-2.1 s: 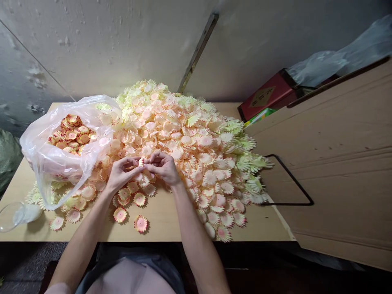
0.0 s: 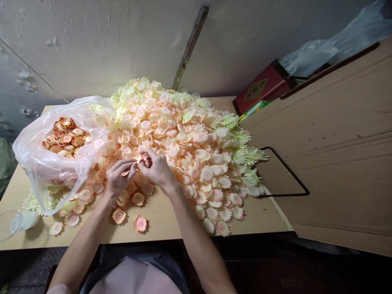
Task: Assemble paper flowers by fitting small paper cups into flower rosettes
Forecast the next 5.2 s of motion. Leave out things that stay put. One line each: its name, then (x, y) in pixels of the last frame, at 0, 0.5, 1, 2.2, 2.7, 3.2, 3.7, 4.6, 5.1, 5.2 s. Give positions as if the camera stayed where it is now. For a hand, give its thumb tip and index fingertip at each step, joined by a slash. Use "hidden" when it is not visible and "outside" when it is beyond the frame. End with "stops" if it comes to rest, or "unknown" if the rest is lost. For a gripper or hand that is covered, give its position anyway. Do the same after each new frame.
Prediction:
stack of pink paper flower cups: (138, 161) (147, 167) hidden (137, 157) (137, 157) (137, 157) (137, 158) (136, 163) stops
stack of pink paper flower cups: hidden hidden (197, 211) (135, 208) stops
right hand: (140, 163)/(139, 156) (154, 169)/(152, 160) (190, 211)/(187, 201) (136, 161)/(141, 154) (139, 162)/(141, 155) (139, 164)/(141, 156) (139, 163)/(140, 157) (137, 168)/(139, 159) (135, 171)/(137, 162) (135, 171)/(137, 162)

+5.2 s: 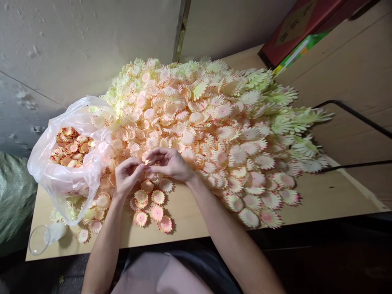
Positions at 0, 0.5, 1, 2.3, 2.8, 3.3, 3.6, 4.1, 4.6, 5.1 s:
stack of pink paper flower cups: (146, 163) (131, 161) (128, 159) (140, 161) (133, 160) (130, 159) (121, 158) (140, 161) (141, 160) (125, 159)
left hand: (145, 166)/(144, 168) (131, 159)/(133, 162) (128, 156)/(130, 162) (138, 160)/(138, 163) (133, 157)/(134, 161) (127, 158)/(129, 162) (119, 156)/(122, 160) (139, 161)/(139, 163) (139, 160)/(139, 163) (122, 158)/(126, 161)
right hand: (147, 172)/(147, 160) (153, 177)/(154, 163) (157, 161)/(164, 153) (145, 166)/(156, 160) (157, 150)/(171, 148) (155, 151)/(166, 150) (164, 142)/(171, 141) (146, 164)/(148, 157) (146, 163)/(148, 156) (149, 157)/(155, 150)

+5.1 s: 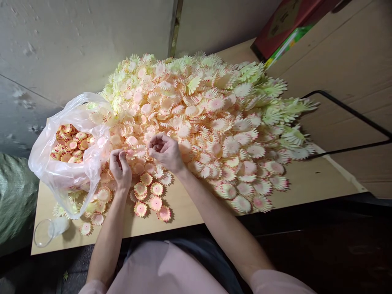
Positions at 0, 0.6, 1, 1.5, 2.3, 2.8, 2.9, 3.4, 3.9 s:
stack of pink paper flower cups: (124, 154) (127, 152) (134, 153) (125, 155) (138, 153) (135, 154) (128, 155) (126, 153) (136, 152)
left hand: (121, 152)/(125, 156) (124, 152)/(127, 155) (132, 154)/(133, 157) (124, 154)/(126, 158) (135, 154)/(137, 157) (133, 154)/(133, 157) (129, 153)/(131, 156) (127, 152)/(129, 155) (133, 154)/(134, 157)
right hand: (147, 151)/(152, 144) (143, 156)/(144, 152) (141, 156)/(148, 156) (153, 144)/(156, 148) (141, 157)/(146, 151) (145, 152)/(152, 147) (148, 151)/(155, 145) (150, 150)/(155, 146) (145, 153)/(143, 150)

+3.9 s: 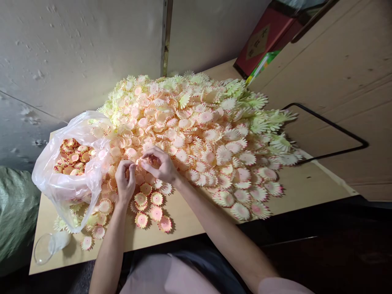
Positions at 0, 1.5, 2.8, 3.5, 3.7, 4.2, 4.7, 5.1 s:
stack of pink paper flower cups: (156, 213) (156, 213) (156, 213) (156, 213) (157, 214) (143, 163) (139, 162) (142, 160)
left hand: (133, 165)/(134, 168) (136, 165)/(136, 168) (138, 166)/(139, 166) (134, 165)/(132, 160) (135, 165)/(133, 161) (137, 168)/(135, 161) (140, 169)/(136, 160) (142, 170)/(140, 161)
right hand: (144, 164)/(143, 161) (142, 165)/(143, 162) (141, 165)/(147, 162) (150, 186)/(152, 182) (164, 218)/(156, 219) (145, 170)/(148, 163) (143, 168)/(144, 160) (144, 166)/(146, 159)

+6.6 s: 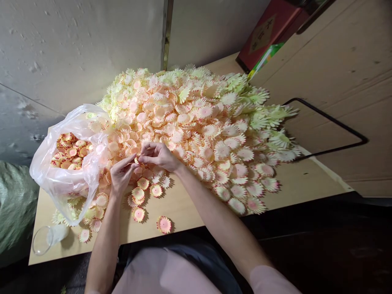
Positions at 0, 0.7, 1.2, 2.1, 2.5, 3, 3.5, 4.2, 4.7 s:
right hand: (140, 162)/(143, 156) (141, 163)/(143, 155) (141, 157)/(143, 155) (138, 158)/(136, 158) (147, 148)/(142, 150) (142, 154)/(143, 149) (139, 160)/(141, 155) (146, 145)/(149, 146) (143, 147)/(146, 139)

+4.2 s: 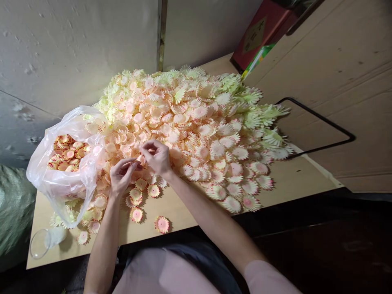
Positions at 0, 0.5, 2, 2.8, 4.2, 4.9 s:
left hand: (137, 166)/(136, 160) (135, 164)/(131, 155) stops
right hand: (143, 146)/(146, 147) (140, 148)/(143, 140) (137, 159)/(138, 154) (138, 160)/(140, 155) stops

